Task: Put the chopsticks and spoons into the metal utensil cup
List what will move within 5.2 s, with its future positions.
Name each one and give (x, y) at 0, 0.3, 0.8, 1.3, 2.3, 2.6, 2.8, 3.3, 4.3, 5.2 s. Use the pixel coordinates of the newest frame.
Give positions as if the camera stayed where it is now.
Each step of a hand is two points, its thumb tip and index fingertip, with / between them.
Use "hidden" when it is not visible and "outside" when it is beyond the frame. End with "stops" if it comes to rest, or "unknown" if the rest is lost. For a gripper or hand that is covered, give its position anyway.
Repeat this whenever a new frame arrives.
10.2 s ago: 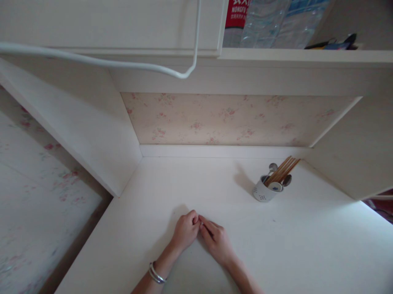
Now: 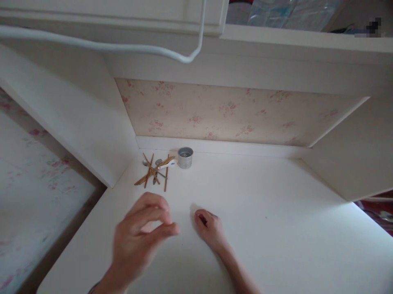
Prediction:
metal utensil cup: (185, 158) (185, 158) (185, 158) (185, 158) (185, 158) (185, 158) (185, 158) (186, 157) (207, 204) (203, 203)
white ceramic spoon: (168, 164) (168, 164) (168, 164) (171, 162) (174, 191) (176, 197) stops
small metal spoon: (147, 165) (147, 165) (147, 165) (144, 174) (136, 200) (135, 203) (135, 204) (139, 207) stops
light wooden chopstick: hidden hidden hidden hidden hidden hidden hidden (137, 209) (137, 209) (148, 198)
dark wooden chopstick: (149, 171) (149, 171) (149, 171) (148, 177) (144, 195) (144, 196) (142, 199) (142, 216) stops
wooden chopstick: (166, 174) (166, 174) (166, 174) (166, 174) (167, 187) (167, 187) (166, 188) (163, 202) stops
bunch of wooden chopsticks: (153, 171) (153, 171) (153, 171) (154, 171) (150, 210) (150, 213) stops
right hand: (197, 216)/(194, 217) (197, 216)/(194, 216) (197, 215)/(194, 216) (196, 214)/(194, 217) (197, 214)/(194, 217) (196, 212)/(193, 215) (194, 197)/(192, 195) (188, 161)/(188, 157) (211, 216)/(210, 211) (219, 221)/(216, 215)

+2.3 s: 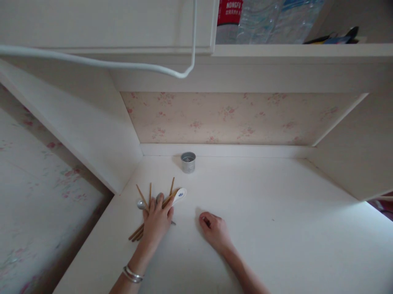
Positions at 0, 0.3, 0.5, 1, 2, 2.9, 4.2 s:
metal utensil cup: (188, 163) (188, 163) (188, 163) (188, 162) (211, 208) (207, 207) (207, 207)
light wooden chopstick: hidden hidden hidden (143, 215) (143, 215) (153, 203) (208, 172)
dark wooden chopstick: (150, 200) (150, 202) (148, 204) (148, 221) stops
wooden chopstick: (171, 192) (171, 193) (171, 193) (168, 207) stops
left hand: (169, 208)/(173, 196) (170, 215)/(173, 201) (171, 216)/(171, 203) (190, 252)/(199, 242) (191, 251)/(199, 244) (150, 210)/(151, 207) (209, 170)/(209, 168)
right hand: (202, 219)/(199, 222) (201, 217)/(199, 220) (198, 201)/(196, 199) (190, 166)/(191, 162) (216, 220)/(214, 215) (224, 225)/(222, 220) (223, 224)/(220, 221)

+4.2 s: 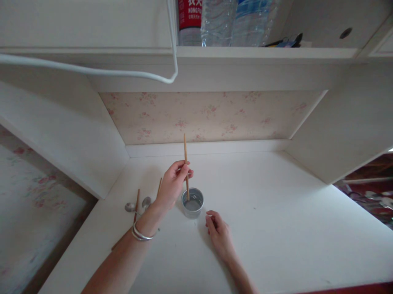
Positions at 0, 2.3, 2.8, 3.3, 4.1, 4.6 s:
light wooden chopstick: (187, 167) hidden (189, 185) stops
dark wooden chopstick: (136, 208) (132, 224) (130, 230) (198, 175) (214, 164) (196, 185)
right hand: (208, 217)/(205, 215) (128, 234)/(131, 224) (127, 246)/(128, 235) (194, 178)/(195, 178) (209, 169)/(216, 159) (196, 178)/(194, 179)

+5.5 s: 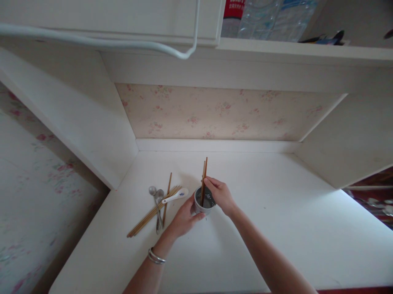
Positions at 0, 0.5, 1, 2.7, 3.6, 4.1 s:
light wooden chopstick: (153, 212) (153, 212) (156, 209) (198, 163) (206, 181) (206, 178)
left hand: (206, 216)/(204, 194) (201, 217)/(198, 197) (150, 215)/(149, 216) (201, 172)/(200, 170) (204, 184)/(204, 182) (207, 182)/(207, 186)
right hand: (206, 179)/(201, 180) (216, 190)/(216, 178) (216, 202)/(217, 190) (203, 213)/(212, 190) stops

